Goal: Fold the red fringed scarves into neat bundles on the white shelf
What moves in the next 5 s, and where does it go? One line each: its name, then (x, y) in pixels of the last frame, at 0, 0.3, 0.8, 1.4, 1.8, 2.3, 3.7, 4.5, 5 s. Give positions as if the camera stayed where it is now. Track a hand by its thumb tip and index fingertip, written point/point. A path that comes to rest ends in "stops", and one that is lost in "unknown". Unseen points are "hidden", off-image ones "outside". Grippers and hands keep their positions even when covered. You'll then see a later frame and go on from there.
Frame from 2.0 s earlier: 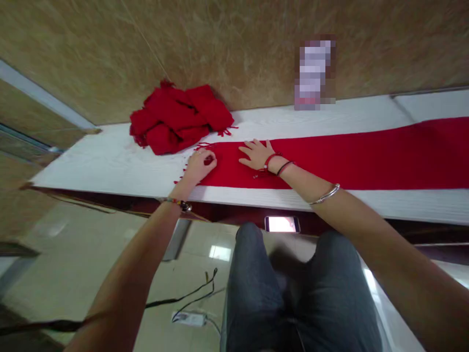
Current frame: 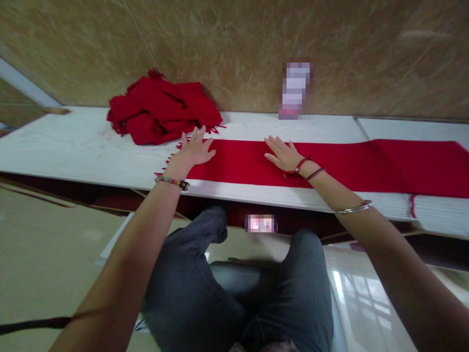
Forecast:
red fringed scarf: (326, 165) (326, 165) (326, 165) (326, 165) (326, 165) (315, 163) (361, 132) (370, 137) (427, 156)
left hand: (216, 151)/(215, 141) (238, 155)/(236, 145) (241, 157)/(238, 146) (248, 169)/(241, 154) (257, 153)/(255, 141) (272, 145)/(274, 142) (356, 86)/(369, 78) (371, 91)/(379, 89) (468, 115)/outside
right hand: (265, 156)/(264, 142) (264, 157)/(263, 147) (284, 156)/(289, 145) (325, 175)/(324, 161) (292, 189)/(283, 180) (298, 183)/(286, 181) (423, 142)/(401, 131) (438, 153)/(418, 132) outside

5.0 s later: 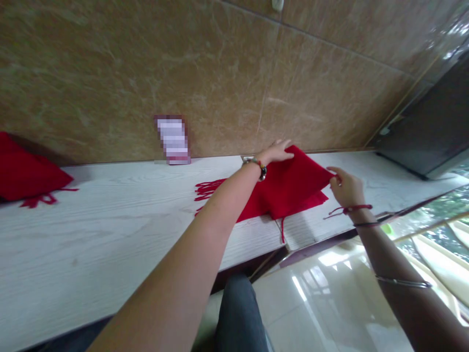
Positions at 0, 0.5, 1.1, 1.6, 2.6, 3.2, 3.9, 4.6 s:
red fringed scarf: (286, 186) (246, 198) (81, 231) (76, 229) (99, 223) (114, 224) (103, 228) (113, 228)
left hand: (291, 158)/(290, 141) (260, 189)/(261, 177) (123, 244)/(131, 214) (105, 234)/(123, 230) (98, 248)/(123, 238) (106, 257)/(124, 222) (96, 265)/(102, 216) (127, 205)/(127, 189)
right hand: (332, 180)/(322, 171) (294, 201)/(285, 189) (167, 220)/(169, 193) unknown

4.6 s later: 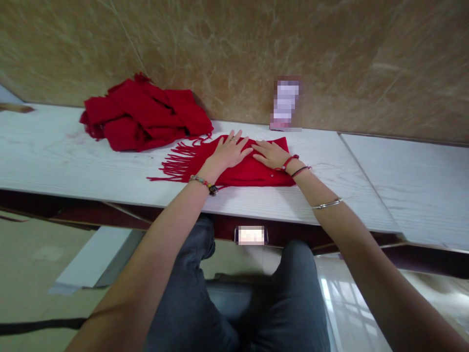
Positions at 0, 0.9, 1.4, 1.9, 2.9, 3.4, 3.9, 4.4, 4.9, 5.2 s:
left hand: (250, 150)/(246, 139) (227, 145)/(220, 138) (208, 156)/(202, 146) (214, 186)/(223, 161) (206, 167)/(212, 169) (205, 177)/(209, 176) (202, 175)/(207, 173) (201, 178)/(206, 178) (204, 183)/(211, 176) (232, 173)/(236, 161)

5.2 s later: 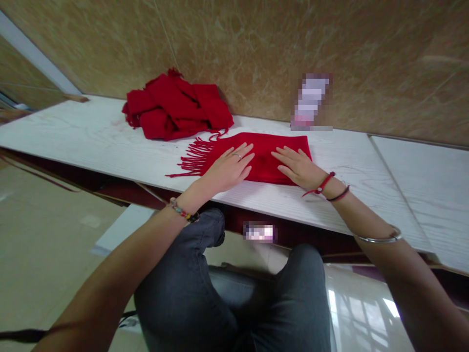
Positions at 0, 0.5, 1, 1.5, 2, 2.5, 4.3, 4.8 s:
red fringed scarf: (256, 158) (258, 158) (260, 160) (262, 160) (265, 160) (257, 158) (262, 157) (282, 160)
left hand: (248, 166)/(254, 155) (252, 172)/(256, 159) (260, 149)/(259, 140) (259, 151)/(255, 140) (265, 150)/(264, 141) (224, 148)/(219, 142) (259, 178)/(253, 154) (259, 175)/(258, 159)
right hand: (278, 168)/(269, 155) (298, 168)/(289, 156) (272, 154)/(271, 143) (297, 147)/(300, 137) (282, 156)/(284, 145) (285, 149)/(286, 132) (300, 151)/(306, 126) (325, 158)/(322, 143)

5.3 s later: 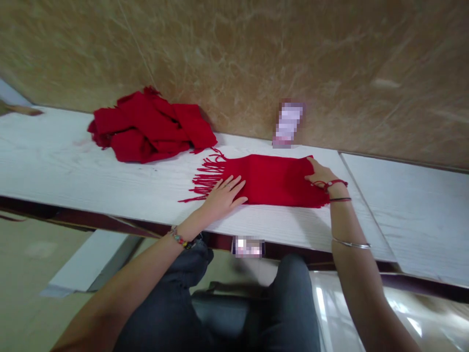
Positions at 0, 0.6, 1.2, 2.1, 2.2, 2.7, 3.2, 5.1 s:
red fringed scarf: (267, 181) (256, 180) (268, 182) (275, 181) (275, 182) (276, 181) (277, 181) (269, 179)
left hand: (246, 199)/(244, 183) (228, 190)/(229, 178) (206, 173)/(211, 174) (233, 161)/(237, 157) (233, 173)/(237, 168) (227, 172)/(231, 174) (229, 174)/(228, 176) (252, 190)/(253, 173)

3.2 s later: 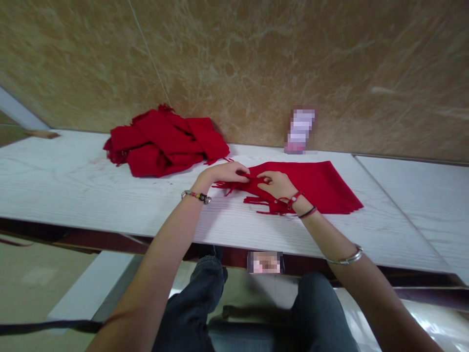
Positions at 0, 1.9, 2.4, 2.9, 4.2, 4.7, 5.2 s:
red fringed scarf: (299, 186) (288, 185) (287, 183) (293, 183) (290, 184) (316, 222) (269, 178)
left hand: (247, 182)/(245, 184) (273, 197)/(270, 179) (283, 210)/(282, 186) (251, 192)/(269, 187) (279, 190)/(281, 181) (306, 196)/(312, 195) (262, 185)/(250, 175)
right hand: (259, 185)/(255, 179) (338, 190)/(341, 181) (330, 182)/(337, 186) (331, 183)/(327, 171) (312, 195)/(313, 191) (305, 173)/(299, 163) (289, 191)/(284, 175)

